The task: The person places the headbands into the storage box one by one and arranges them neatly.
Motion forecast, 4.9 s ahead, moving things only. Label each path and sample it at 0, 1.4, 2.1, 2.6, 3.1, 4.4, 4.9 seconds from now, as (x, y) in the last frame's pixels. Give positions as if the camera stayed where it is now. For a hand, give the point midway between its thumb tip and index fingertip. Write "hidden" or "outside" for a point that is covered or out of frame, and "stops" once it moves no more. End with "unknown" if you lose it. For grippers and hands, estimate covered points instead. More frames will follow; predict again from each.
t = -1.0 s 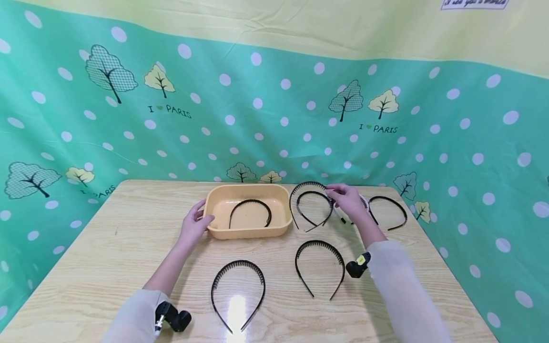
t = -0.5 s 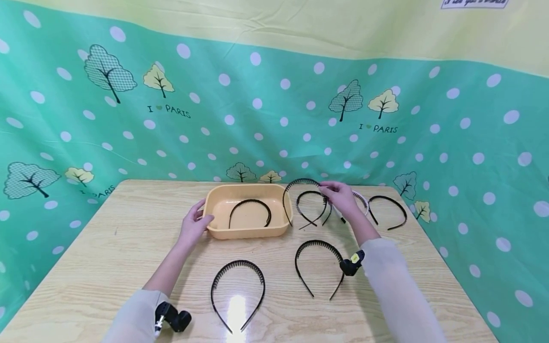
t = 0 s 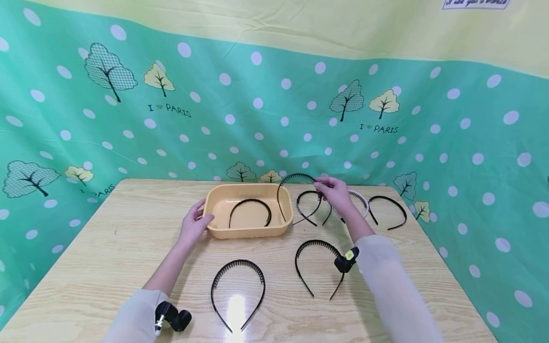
black toothed headband: (298, 175) (278, 173) (266, 175) (256, 178) (250, 181) (250, 189) (250, 189)
right hand: (312, 181) (292, 180) (281, 183) (270, 186) (264, 189) (261, 195) (261, 195)

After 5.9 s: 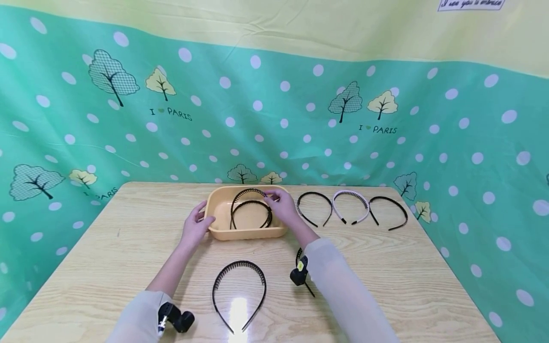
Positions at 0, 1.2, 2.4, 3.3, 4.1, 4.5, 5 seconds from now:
right hand: (260, 196) (260, 199) (262, 199) (266, 196) (280, 198) (288, 200) (293, 205)

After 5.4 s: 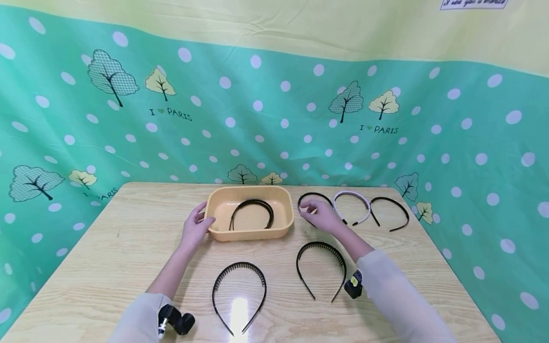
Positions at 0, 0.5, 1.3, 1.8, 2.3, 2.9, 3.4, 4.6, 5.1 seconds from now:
right hand: (298, 211) (304, 217) (315, 230) (319, 239) (325, 246) (328, 252) (329, 254) (331, 251) (331, 247)

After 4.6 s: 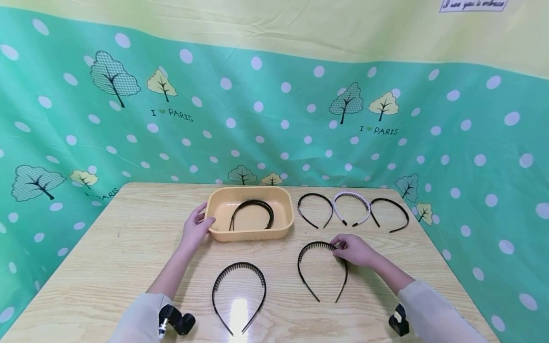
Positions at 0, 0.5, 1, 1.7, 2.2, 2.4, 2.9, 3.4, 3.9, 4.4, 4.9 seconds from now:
black toothed headband: (319, 243) (319, 241) (319, 237) (317, 229) (315, 221) (314, 219) (310, 213) (306, 207) (301, 202) (298, 199) (295, 195)
right hand: (330, 251) (330, 247) (332, 243) (332, 237) (331, 230) (330, 228) (326, 223) (323, 217) (319, 213) (316, 210) (313, 206)

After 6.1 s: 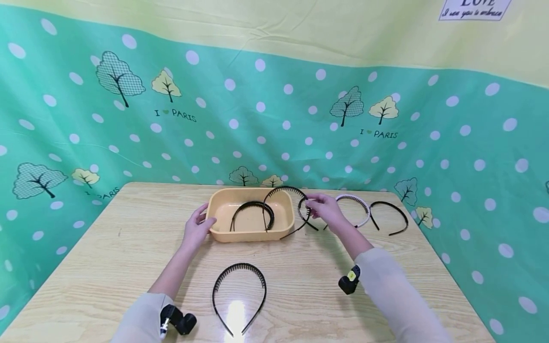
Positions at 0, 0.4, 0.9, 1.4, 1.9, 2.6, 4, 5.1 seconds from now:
black toothed headband: (286, 188) (282, 185) (278, 182) (273, 181) (268, 180) (263, 180) (254, 187) (255, 191)
right hand: (303, 200) (299, 198) (295, 195) (290, 195) (285, 195) (280, 194) (269, 199) (266, 202)

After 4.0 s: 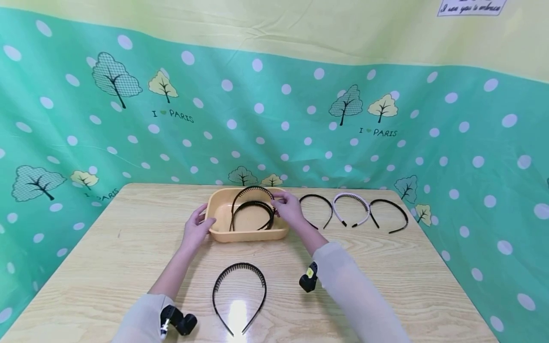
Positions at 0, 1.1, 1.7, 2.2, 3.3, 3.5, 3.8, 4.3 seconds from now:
black toothed headband: (253, 187) (253, 191) (254, 191) (257, 198) stops
right hand: (268, 199) (265, 201) (265, 201) (267, 201) (265, 205) (264, 207) (264, 210) (260, 217)

